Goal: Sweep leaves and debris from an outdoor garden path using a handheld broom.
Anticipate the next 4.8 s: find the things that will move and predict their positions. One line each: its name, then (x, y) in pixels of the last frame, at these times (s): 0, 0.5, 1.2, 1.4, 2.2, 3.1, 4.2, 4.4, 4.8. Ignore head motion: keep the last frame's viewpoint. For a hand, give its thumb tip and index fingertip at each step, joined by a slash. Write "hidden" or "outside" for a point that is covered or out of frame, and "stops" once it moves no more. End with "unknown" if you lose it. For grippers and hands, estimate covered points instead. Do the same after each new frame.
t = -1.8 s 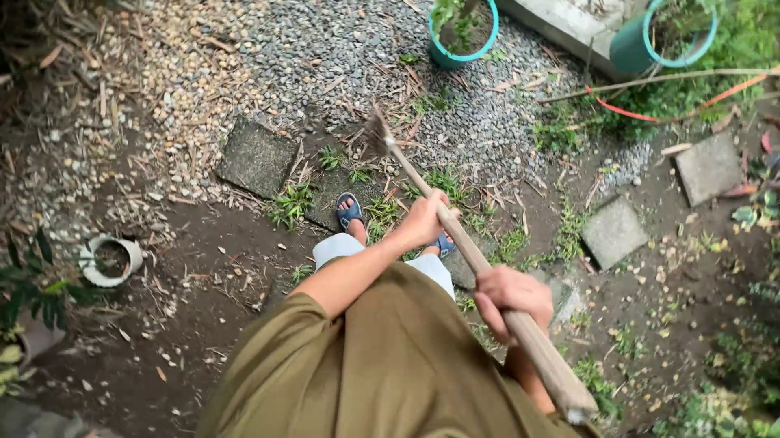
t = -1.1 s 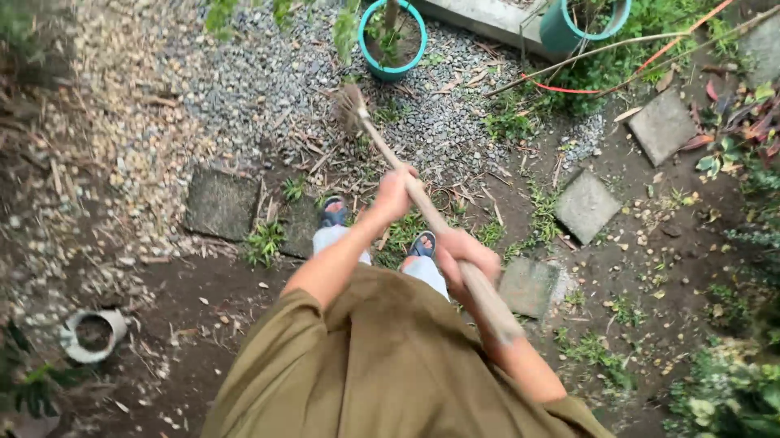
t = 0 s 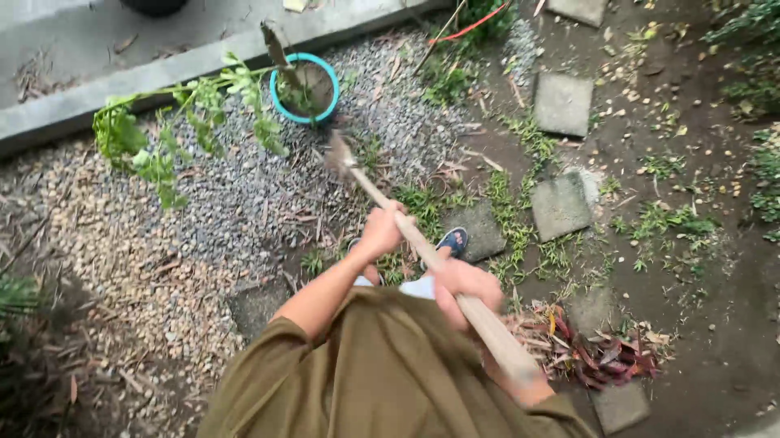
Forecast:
wooden-handled broom: (420, 246) (438, 264) (432, 266) (407, 252) (519, 272) (562, 239) (631, 210) (600, 188) (574, 159)
left hand: (414, 220)/(403, 216) (433, 240)/(422, 234) (424, 242)/(415, 235) (413, 235)/(403, 233) (501, 247)/(487, 242) (522, 227)/(503, 224) (577, 194)/(563, 190) (564, 176)/(550, 171) (534, 155)/(521, 149)
right hand: (437, 288)/(442, 292) (462, 317)/(468, 326) (453, 323)/(461, 327) (422, 295)/(427, 295) (571, 341)/(574, 337) (634, 260)/(640, 260) (737, 240)/(744, 245) (672, 203)/(680, 207) (662, 165)/(677, 162)

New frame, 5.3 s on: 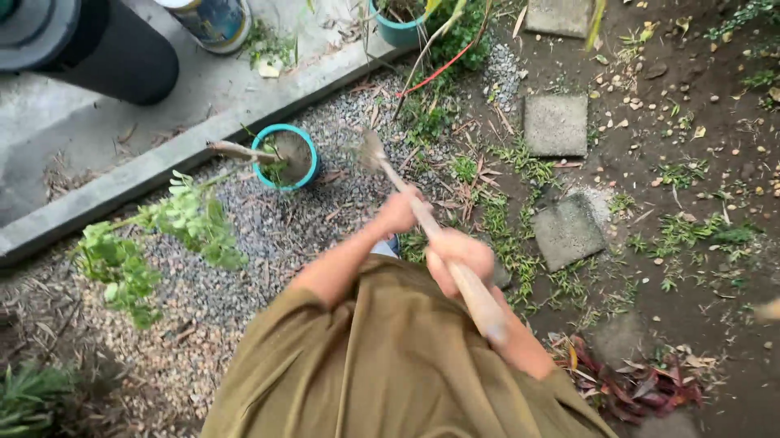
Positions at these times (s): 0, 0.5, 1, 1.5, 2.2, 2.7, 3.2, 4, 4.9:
wooden-handled broom: (429, 226) (458, 252) (506, 259) (590, 292) (682, 315) (662, 262) outside (740, 251) outside
left hand: (430, 207)/(421, 202) (457, 237)/(447, 229) (500, 246)/(490, 236) (562, 271)/(549, 264) (646, 291)/(631, 281) (616, 246)/(605, 237) (721, 230)/(712, 223) (668, 240)/(656, 238) (725, 247)/(716, 240)
right hand: (428, 253)/(430, 253) (470, 285)/(470, 283) (532, 298)/(538, 302) (655, 343)/(664, 350) (759, 374)/(772, 377) (754, 308)/(761, 310) outside outside outside

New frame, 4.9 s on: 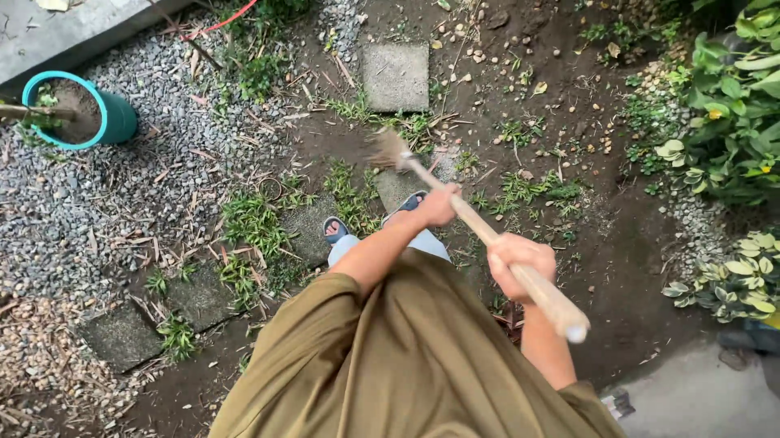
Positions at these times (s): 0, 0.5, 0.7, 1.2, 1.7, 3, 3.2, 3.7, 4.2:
wooden-handled broom: (473, 220) (387, 227) (368, 223) (457, 200) (555, 162) outside outside outside outside
left hand: (461, 204)/(457, 198) (367, 209)/(365, 207) (359, 202)/(347, 207) (437, 177)/(424, 179) (520, 134)/(504, 128) outside outside outside outside
right hand: (492, 257)/(495, 264) (413, 267)/(419, 267) (396, 257)/(402, 257) (505, 241)/(514, 243) (619, 203)/(629, 208) outside outside outside outside

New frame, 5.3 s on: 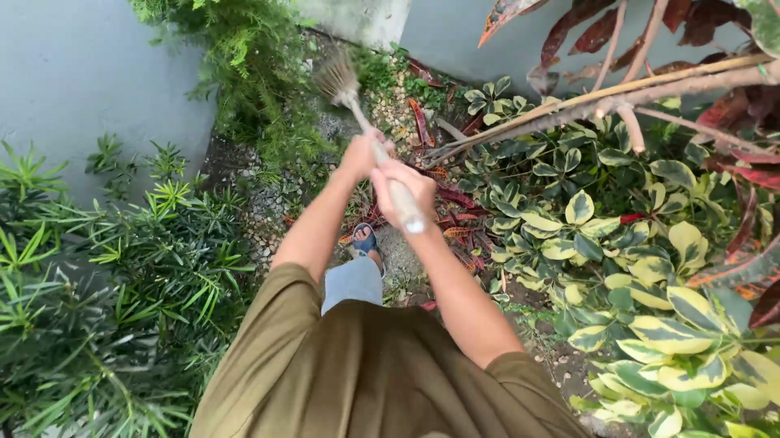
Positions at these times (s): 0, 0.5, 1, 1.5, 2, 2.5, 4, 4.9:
wooden-handled broom: (375, 146) (415, 256) (399, 241) (327, 128) (321, 99) (301, 120) (329, 120) (338, 181)
left hand: (390, 151)/(383, 141) (426, 236)/(413, 226) (404, 196)/(391, 184) (349, 135)/(346, 125) (343, 111)/(340, 102) (336, 131)/(331, 121) (346, 145)/(353, 142) (358, 178)/(360, 172)
right hand: (376, 173)/(380, 168) (425, 327)/(434, 327) (407, 334)/(403, 329) (290, 144)/(289, 120) (293, 81)/(285, 87) (220, 117)/(223, 86) (278, 117)/(272, 101) (301, 154)/(310, 134)

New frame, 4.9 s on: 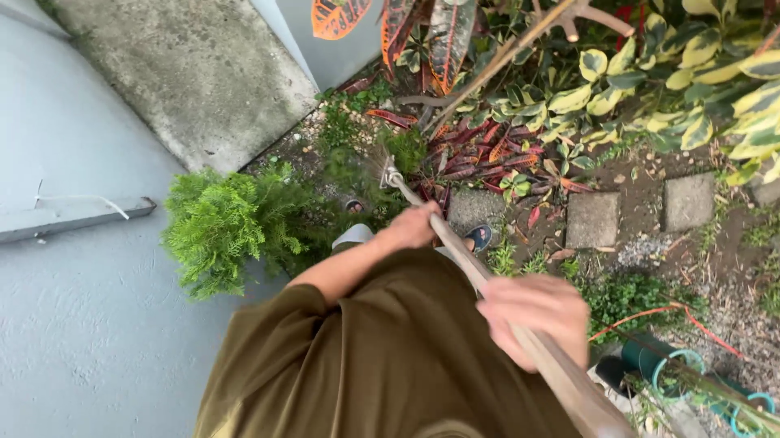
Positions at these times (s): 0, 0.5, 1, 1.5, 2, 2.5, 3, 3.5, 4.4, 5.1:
wooden-handled broom: (461, 255) (387, 233) (426, 232) (603, 249) (540, 227) (636, 270) (663, 280) (641, 265) (553, 212) (537, 188)
left hand: (437, 222)/(432, 216) (385, 218)/(379, 209) (404, 210)/(394, 201) (547, 224)/(537, 209) (503, 208)/(494, 201) (577, 232)/(556, 228) (602, 238)/(584, 229) (573, 228)/(565, 218) (527, 189)/(521, 186) (526, 166)/(508, 161)
right hand: (489, 300)/(491, 292) (410, 283)/(401, 273) (478, 278)/(463, 281) (695, 303)/(694, 293) (623, 274)/(621, 270) (771, 346)/(773, 348) (763, 357)/(769, 357) (761, 344)/(767, 349) (612, 263)/(613, 258) (580, 224)/(582, 222)

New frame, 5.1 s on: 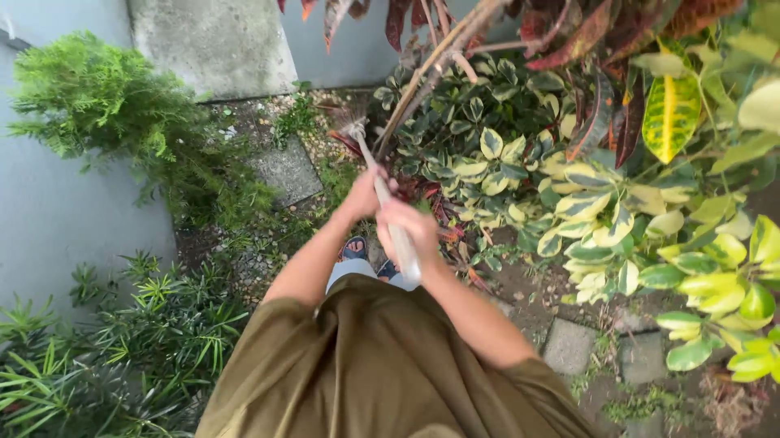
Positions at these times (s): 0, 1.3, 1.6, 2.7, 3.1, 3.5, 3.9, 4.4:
wooden-handled broom: (381, 195) (368, 206) (382, 223) (391, 244) (470, 318) (532, 371) (480, 286) (471, 271)
left hand: (397, 189)/(385, 178) (377, 214)/(374, 201) (385, 217)/(376, 205) (397, 239)/(386, 232) (460, 293)/(449, 283) (513, 329)/(501, 319) (469, 256)/(464, 245) (463, 256)/(460, 250)
right hand: (380, 221)/(379, 216) (371, 239)/(371, 234) (388, 258)/(388, 253) (412, 282)/(412, 277) (502, 365)/(503, 364) outside (504, 345)/(509, 344) (495, 322)/(499, 319)

